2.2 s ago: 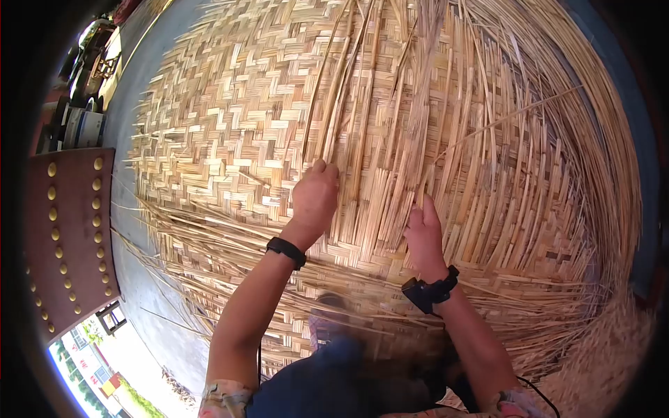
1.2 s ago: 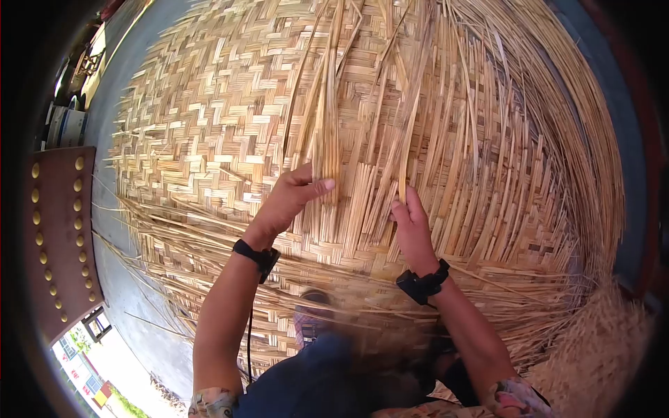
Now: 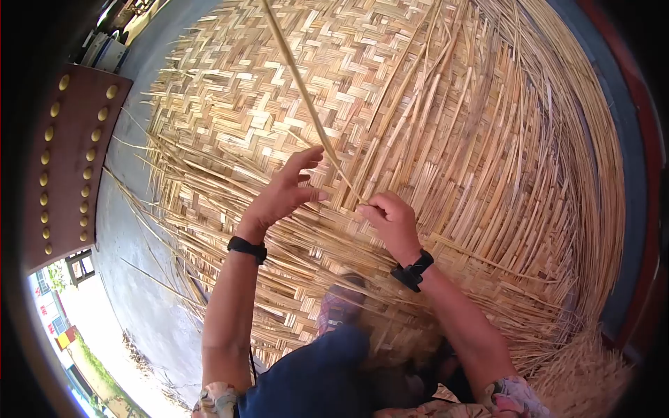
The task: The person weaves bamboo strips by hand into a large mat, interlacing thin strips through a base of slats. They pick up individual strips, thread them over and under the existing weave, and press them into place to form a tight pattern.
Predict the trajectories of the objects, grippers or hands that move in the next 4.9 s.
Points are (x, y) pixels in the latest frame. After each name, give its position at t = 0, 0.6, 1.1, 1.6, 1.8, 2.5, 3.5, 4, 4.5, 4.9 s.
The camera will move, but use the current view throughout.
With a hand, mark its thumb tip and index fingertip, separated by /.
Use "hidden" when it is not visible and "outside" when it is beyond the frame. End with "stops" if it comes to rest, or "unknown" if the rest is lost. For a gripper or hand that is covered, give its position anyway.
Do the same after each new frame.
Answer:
long pale bamboo strip: (311, 110) (328, 168) (378, 214) (413, 201) (411, 201) (417, 227) (434, 239) (547, 292) (449, 176) (454, 130)
wide golden bamboo slat: hidden hidden hidden hidden hidden hidden hidden hidden (581, 222) (524, 160)
left hand: (326, 185)/(322, 152) (312, 153)/(309, 128) (307, 175)/(301, 174) (315, 160)/(310, 163) (313, 158)/(307, 159) (269, 181)/(245, 180) (316, 191)/(317, 193) (162, 163)/(260, 11) (473, 224)/(470, 238) (468, 209)/(460, 220)
right hand: (362, 210)/(371, 211) (384, 196)/(380, 189) (455, 255)/(461, 252) (468, 228)/(477, 229) (462, 230)/(469, 230) (444, 245)/(447, 239) (442, 248)/(450, 242) (581, 302)/(582, 299) (565, 261)/(571, 243) (513, 191)/(506, 182)

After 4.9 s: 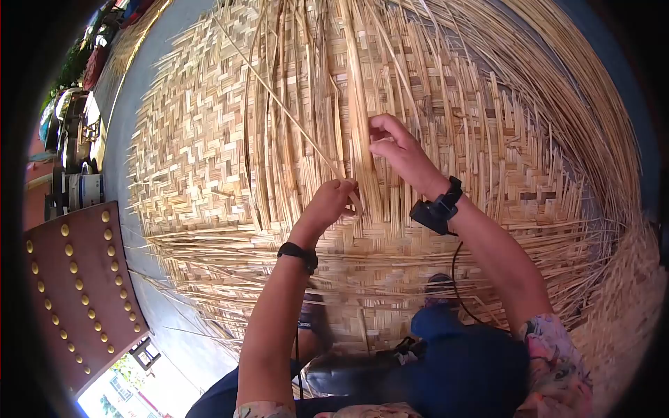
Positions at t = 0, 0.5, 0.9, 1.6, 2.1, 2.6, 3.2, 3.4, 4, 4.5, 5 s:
long pale bamboo strip: (293, 121) (275, 124) (354, 105) (317, 153) (506, 151) (353, 149) (527, 217) (507, 220) (454, 170) (524, 221) (482, 231)
wide golden bamboo slat: (358, 99) (403, 97) (401, 87) (465, 138) (465, 138) (465, 138) hidden hidden hidden hidden hidden
narrow bunch of bamboo slats: hidden hidden hidden hidden (444, 130) (467, 99) (458, 103) (485, 137) (485, 137) (458, 126) (470, 114)
left hand: (351, 179)/(359, 191) (344, 179)/(348, 192) (353, 182)/(363, 211) (379, 195)/(394, 208) (450, 219)/(443, 219) (423, 192)/(424, 198) (437, 213)/(434, 204) (463, 210)/(454, 193) (481, 187)/(481, 200) (436, 168)/(426, 169) (440, 197)/(436, 187)
right hand: (372, 137)/(368, 130) (371, 216)/(370, 201) (392, 203)/(392, 182) (409, 202)/(415, 198) (471, 192)/(469, 186) (452, 183)/(448, 179) (469, 214)/(472, 215) (521, 216)/(523, 218) (498, 195)/(498, 196) (535, 222)/(533, 208) (491, 234)/(491, 229)

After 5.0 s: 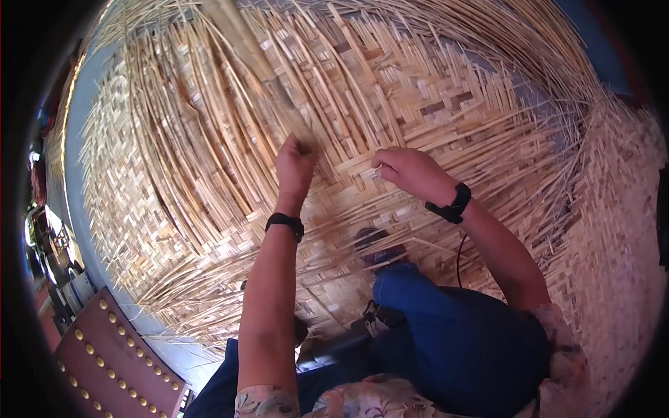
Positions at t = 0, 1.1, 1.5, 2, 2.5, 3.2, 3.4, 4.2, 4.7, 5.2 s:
tapered split bamboo strip: hidden hidden hidden hidden hidden (309, 407) (309, 407) (307, 407) outside hidden
left hand: (318, 156)/(309, 149) (251, 405)/(249, 403) (290, 380)/(290, 378) (287, 389)/(289, 386) (285, 394)/(288, 391) (317, 390)/(322, 390) (300, 395)/(303, 393) (312, 407)/(307, 405) outside unknown
right hand: (381, 171)/(381, 165) (468, 271)/(457, 247) (360, 396)/(312, 335) (229, 398)/(232, 378) (234, 379)/(232, 355) (220, 415)/(194, 393) outside/(195, 409) (236, 416)/(225, 405) unknown

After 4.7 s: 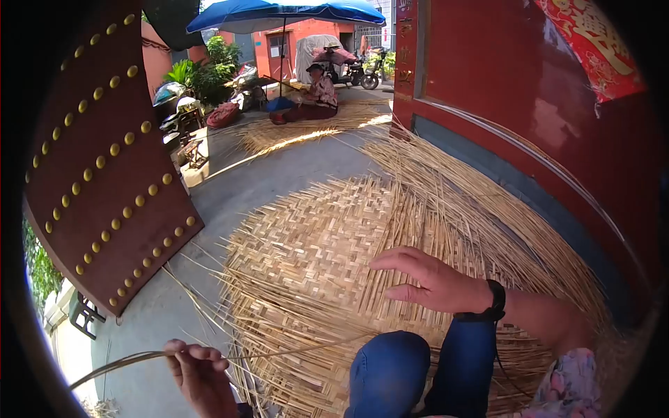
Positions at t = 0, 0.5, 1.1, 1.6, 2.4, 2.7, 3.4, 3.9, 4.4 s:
tapered split bamboo strip: (193, 354) (392, 258) (441, 246) (436, 281) (444, 327) (466, 323) (486, 332) (495, 336) hidden
left hand: (176, 353)/(179, 341) (383, 255)/(377, 245) (437, 246)/(432, 233) (460, 296)/(457, 284) (420, 330)/(418, 330) (402, 313)/(402, 310) (475, 335)/(477, 333) (476, 328)/(477, 324) (471, 378)/(476, 372)
right hand: (391, 292)/(376, 267) (488, 281)/(484, 277) (490, 290)/(492, 288) (461, 340)/(464, 340) (463, 326)/(467, 327) (470, 326)/(471, 321) (499, 334)/(500, 333) (515, 330)/(515, 330) (473, 348)/(473, 345)

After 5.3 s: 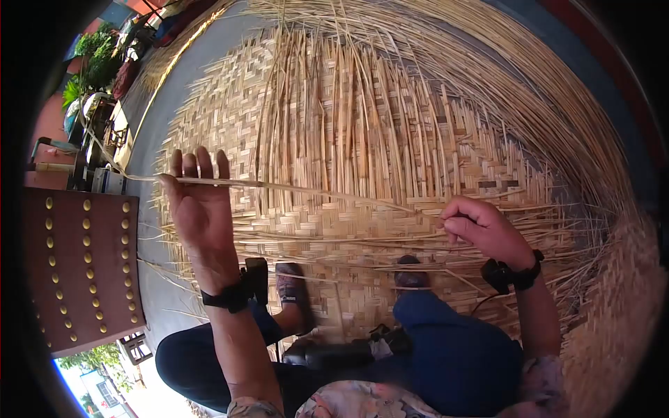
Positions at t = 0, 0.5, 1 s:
thin bamboo strip: (267, 186) (338, 198) (347, 230)
left hand: (165, 170)/(183, 153) (380, 217)/(377, 214) (387, 234)/(383, 229)
right hand: (448, 221)/(446, 228) (414, 223)/(414, 222) (411, 231)/(414, 230)

